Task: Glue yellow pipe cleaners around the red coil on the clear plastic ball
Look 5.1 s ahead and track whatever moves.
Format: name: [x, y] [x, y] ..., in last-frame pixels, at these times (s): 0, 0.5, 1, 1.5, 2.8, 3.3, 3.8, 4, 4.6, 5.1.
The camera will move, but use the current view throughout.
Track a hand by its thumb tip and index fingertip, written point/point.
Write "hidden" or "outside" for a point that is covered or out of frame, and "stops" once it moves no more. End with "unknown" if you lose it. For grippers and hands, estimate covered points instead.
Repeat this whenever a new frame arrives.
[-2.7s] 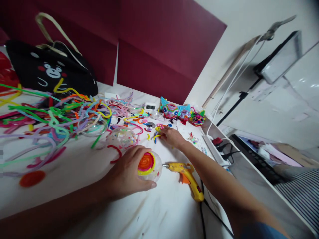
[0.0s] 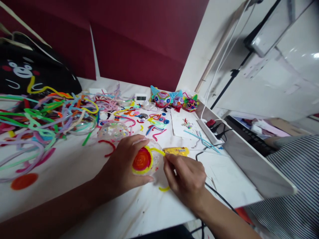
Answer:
clear plastic ball with red coil: [148, 160] [147, 159] [147, 161] [147, 160] [141, 161] [139, 163] [138, 163] [137, 164] [138, 165] [140, 167]
curved yellow pipe cleaner: [162, 154] [159, 156] [157, 158] [155, 156] [146, 197] [141, 188] [142, 181] [140, 179] [141, 177] [144, 176]
left hand: [149, 173]/[149, 142] [147, 172]/[148, 142] [146, 172]/[151, 149] [147, 172]/[151, 149] [140, 169]/[147, 151] [143, 168]/[146, 154] [134, 174]/[147, 155] [135, 178]/[146, 156] [139, 180]/[145, 153] [143, 182]/[146, 157]
right hand: [168, 158]/[162, 162] [164, 165]/[158, 165] [162, 168]/[157, 164] [161, 169]/[157, 158] [147, 167]/[146, 167] [148, 169]/[145, 166] [151, 173]/[144, 160] [151, 172]/[144, 160] [152, 168]/[145, 165] [155, 166]/[148, 167]

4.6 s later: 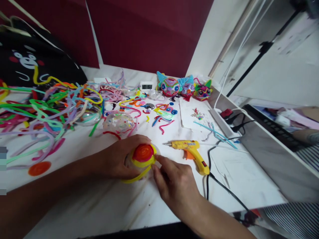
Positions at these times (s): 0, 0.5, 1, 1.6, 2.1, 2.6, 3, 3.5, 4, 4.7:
clear plastic ball with red coil: [143, 157] [145, 159] [145, 159] [144, 159] [145, 158] [146, 159] [146, 158] [147, 158] [148, 160] [148, 166]
yellow hot glue gun: [188, 147] [188, 147] [188, 147] [188, 147] [188, 147] [188, 147] [188, 147] [188, 147] [194, 142] [196, 143]
curved yellow pipe cleaner: [145, 173] [147, 172] [148, 173] [146, 173] [146, 172] [148, 167] [149, 165] [149, 164] [151, 169] [151, 180]
left hand: [144, 173]/[151, 145] [148, 175]/[152, 149] [152, 173]/[152, 149] [146, 176]/[153, 151] [146, 171]/[154, 152] [151, 173]/[152, 154] [149, 169]/[151, 150] [149, 169]/[149, 150] [149, 178]/[153, 150] [147, 183]/[157, 154]
right hand: [157, 162]/[150, 158] [160, 160]/[153, 161] [159, 163]/[152, 165] [157, 165]/[151, 169] [158, 164]/[151, 169] [157, 164]/[152, 170] [174, 160]/[168, 154] [194, 158]/[195, 158] [199, 154]/[199, 151] [200, 155]/[199, 154]

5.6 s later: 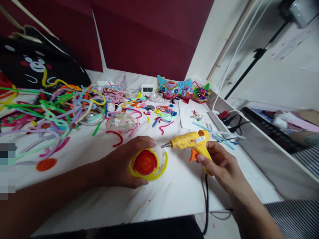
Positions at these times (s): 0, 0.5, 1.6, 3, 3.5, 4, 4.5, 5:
clear plastic ball with red coil: [148, 163] [148, 166] [150, 169] [150, 168] stops
yellow hot glue gun: [194, 141] [199, 148] [198, 160] [199, 160] [205, 168] [199, 161] [200, 161] [204, 167]
curved yellow pipe cleaner: [155, 177] [156, 181] stops
right hand: [196, 154]/[201, 151] [193, 161]/[199, 151] [190, 171]/[194, 165] [193, 173]/[195, 165] [200, 180]/[201, 168] [194, 173]/[196, 165] [193, 175]/[197, 167] [199, 180]/[200, 169]

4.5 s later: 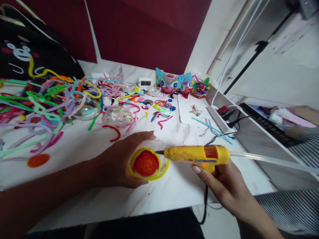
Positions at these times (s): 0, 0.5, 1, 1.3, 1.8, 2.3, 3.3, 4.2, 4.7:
yellow hot glue gun: [199, 155] [203, 161] [202, 159] [198, 155] [197, 153] [202, 158] [204, 169] [198, 155] [209, 143]
right hand: [192, 168]/[196, 161] [198, 174]/[199, 163] [197, 170]/[198, 163] [192, 168]/[195, 162] [192, 164]/[198, 166] [195, 171]/[199, 168] [199, 181]/[200, 172] [191, 166]/[196, 166] [198, 153]/[201, 149]

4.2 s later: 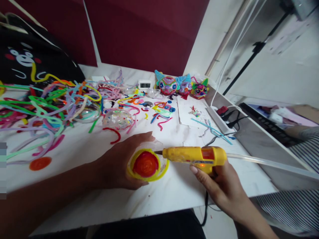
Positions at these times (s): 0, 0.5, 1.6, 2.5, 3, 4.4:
yellow hot glue gun: [197, 156] [208, 144] [194, 143] stops
curved yellow pipe cleaner: [155, 179] [155, 177] [157, 176] [163, 174] [163, 189] [168, 196]
left hand: [144, 178]/[150, 139] [145, 179]/[151, 137] [145, 174]/[151, 138] [149, 189]/[156, 147] [150, 181]/[155, 148] [147, 191]/[155, 152]
right hand: [191, 168]/[196, 167] [197, 154]/[200, 150] [160, 165]/[162, 171] [172, 158]/[173, 164] [168, 157]/[163, 162] [168, 155]/[160, 162]

